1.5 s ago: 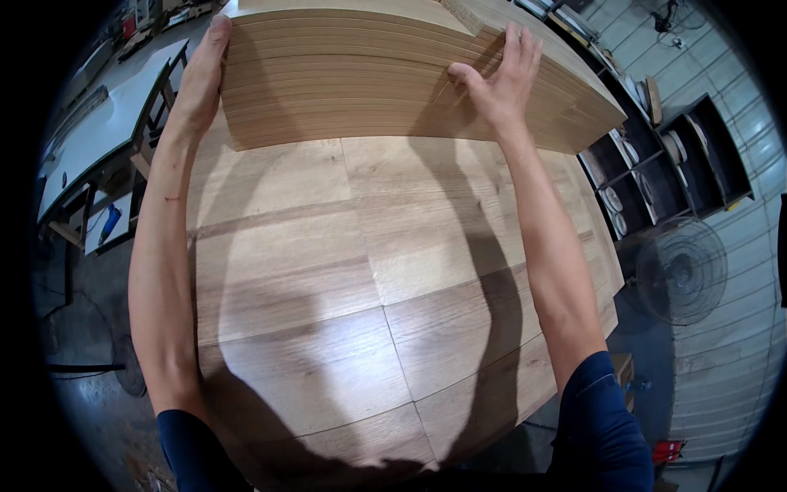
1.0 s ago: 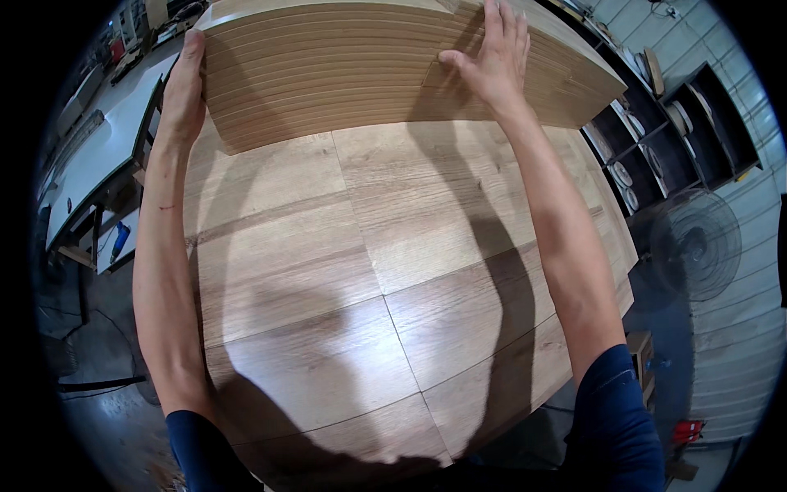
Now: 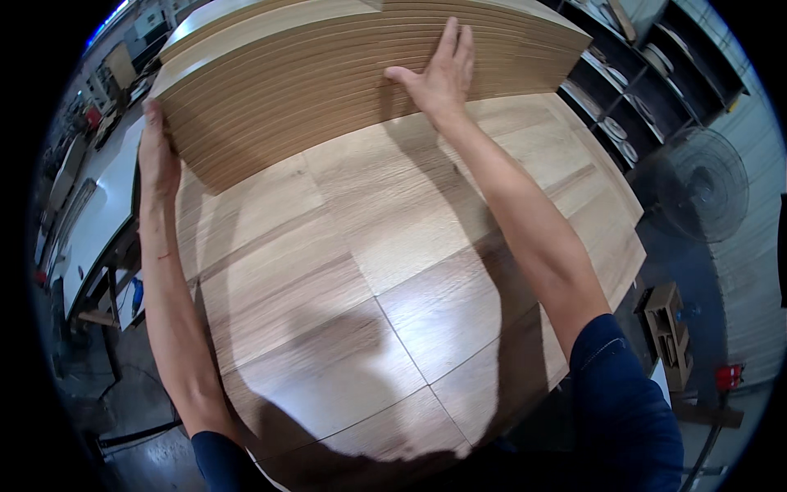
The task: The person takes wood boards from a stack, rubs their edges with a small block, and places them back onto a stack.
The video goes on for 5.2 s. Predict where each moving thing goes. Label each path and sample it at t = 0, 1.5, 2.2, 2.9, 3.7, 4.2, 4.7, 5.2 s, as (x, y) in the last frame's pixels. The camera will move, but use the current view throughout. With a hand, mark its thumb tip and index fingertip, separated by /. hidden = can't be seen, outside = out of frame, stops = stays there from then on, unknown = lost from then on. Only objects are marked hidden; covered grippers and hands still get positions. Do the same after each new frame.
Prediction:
left hand: (147, 103)/(173, 100) (227, 179)/(223, 174) (541, 467)/(546, 453) outside outside outside outside outside
right hand: (386, 72)/(457, 19) (622, 320)/(632, 299) outside outside outside outside outside outside

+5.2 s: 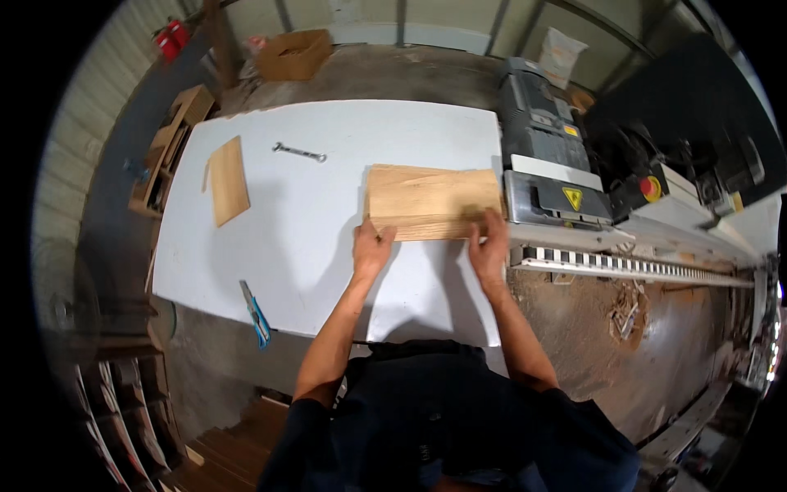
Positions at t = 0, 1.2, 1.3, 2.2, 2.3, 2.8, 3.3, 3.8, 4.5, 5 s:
pair of light wood boards: (433, 198) (417, 186) (423, 185) (406, 254) (403, 265) (391, 271) (251, 466) outside hidden hidden
left hand: (391, 230)/(375, 221) (397, 194)/(389, 193) (400, 195)/(391, 195) (352, 275)/(342, 259) (353, 285)/(344, 272) (336, 304)/(334, 296) (228, 479)/(236, 482) outside unknown
right hand: (466, 228)/(474, 214) (438, 194)/(439, 193) (445, 193)/(445, 193) (470, 250)/(473, 233) (465, 261)/(468, 245) (461, 258)/(458, 246) (269, 369)/(263, 356) outside unknown

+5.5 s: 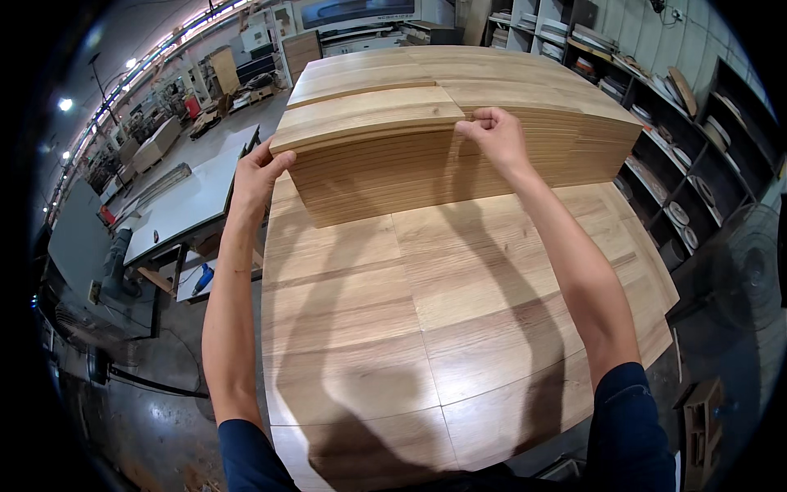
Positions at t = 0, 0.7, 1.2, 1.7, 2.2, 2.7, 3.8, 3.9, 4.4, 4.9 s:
pair of light wood boards: (366, 117) (370, 113) (371, 97) (371, 97) (371, 97) hidden hidden hidden hidden hidden
left hand: (296, 152)/(290, 136) (298, 144)/(298, 136) (310, 164)/(310, 158) (333, 220)/(332, 202) (340, 209)/(304, 177) (595, 485)/(621, 466) unknown
right hand: (459, 128)/(474, 119) (457, 118)/(479, 123) (471, 141)/(488, 154) (637, 331)/(634, 337) outside outside unknown

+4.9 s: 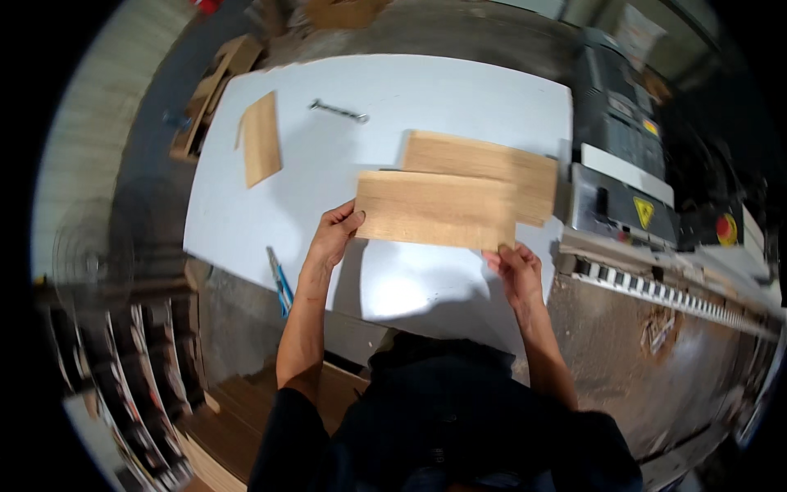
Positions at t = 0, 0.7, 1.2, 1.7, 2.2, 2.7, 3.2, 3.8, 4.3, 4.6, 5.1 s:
light wood board: (435, 210) (350, 277) (327, 287) (329, 284) (330, 285) hidden hidden hidden (330, 285) stops
blue utility knife: (280, 283) (280, 297) (362, 370) (371, 366) (372, 366) (367, 367) (364, 368) (365, 368) (368, 369) (367, 369) (361, 364)
left hand: (363, 213)/(367, 200) (281, 279)/(277, 274) (358, 353)/(355, 340) (388, 353)/(369, 341) (387, 352)/(367, 340) (382, 352)/(365, 338) (380, 353)/(362, 338) (382, 354)/(363, 339) (384, 355)/(366, 340) (385, 355)/(362, 339) (379, 350)/(358, 335)
right hand: (502, 248)/(499, 245) (409, 310)/(420, 314) (343, 294)/(330, 265) stops

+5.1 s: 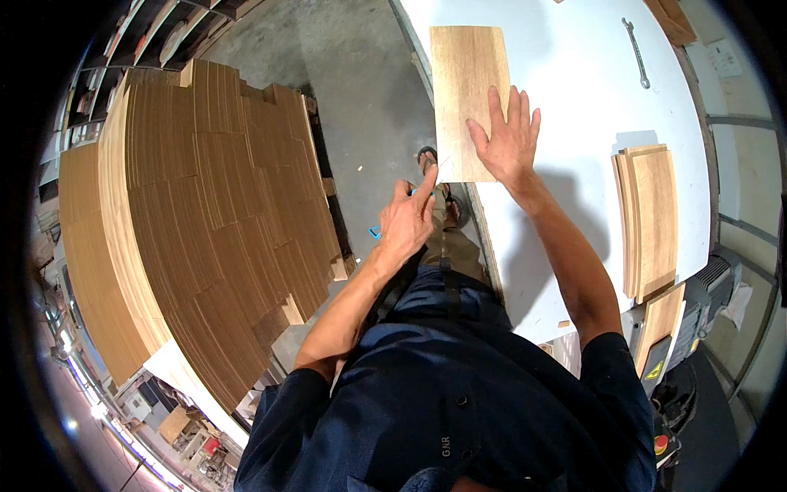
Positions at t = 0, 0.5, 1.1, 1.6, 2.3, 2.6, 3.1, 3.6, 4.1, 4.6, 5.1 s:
light wood board: (471, 105) (472, 104) (471, 104) (471, 104) (459, 127) (459, 128) (460, 127) (459, 127) (460, 128) (458, 127) (454, 124)
blue utility knife: (412, 197) (411, 173) (412, 176) (406, 122) (394, 122) (384, 78) (394, 89) (406, 204) (385, 85) (389, 95) (367, 185)
left hand: (430, 202)/(434, 169) (430, 171)/(431, 142) (430, 177)/(430, 147) (427, 119)/(427, 92) (413, 119)/(411, 94) (402, 74)/(397, 52) (416, 74)/(414, 76) (428, 195)/(437, 176) (412, 79)/(426, 59) (410, 92)/(426, 75) (383, 190)/(407, 173)
right hand: (472, 124)/(496, 91) (473, 124)/(497, 92) (472, 124)/(496, 93) (473, 125)/(497, 93) (469, 156)/(486, 117) (468, 157)/(486, 118) (468, 157)/(486, 118) (470, 153)/(487, 115) (473, 156)/(487, 115) (476, 154)/(488, 115) (455, 152)/(490, 114)

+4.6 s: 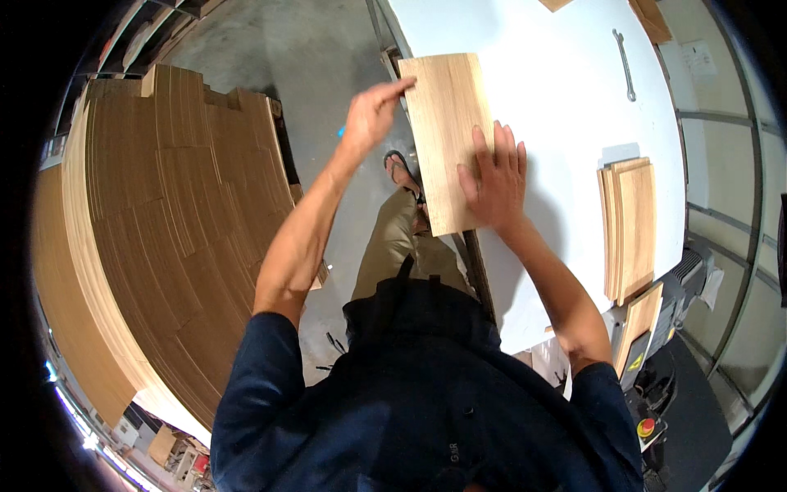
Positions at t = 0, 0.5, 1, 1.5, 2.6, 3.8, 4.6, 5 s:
small stack of wood boards: (627, 229) (627, 229) (627, 229) (627, 229) (622, 204) (602, 212) (579, 226) (580, 227)
light wood board: (448, 143) (443, 139) (499, 174) (608, 232) (628, 224) hidden hidden hidden
light wood board: (639, 323) (639, 323) (639, 323) (639, 323) (630, 306) (615, 229) hidden hidden
blue utility knife: (375, 107) (353, 207) (429, 49) (472, 56) stops
left hand: (397, 103)/(415, 85) (369, 210)/(395, 192) (454, 52)/(481, 42) (574, 131)/(577, 118) (608, 209)/(610, 198) (627, 183)/(608, 165) (561, 188)/(595, 146) (558, 183)/(592, 147)
right hand: (466, 171)/(480, 131) (443, 168)/(480, 129) (458, 204)/(512, 161) (571, 255)/(616, 225) (608, 271)/(599, 269) (623, 274)/(605, 276) (573, 294)/(612, 303) (576, 297)/(611, 299)

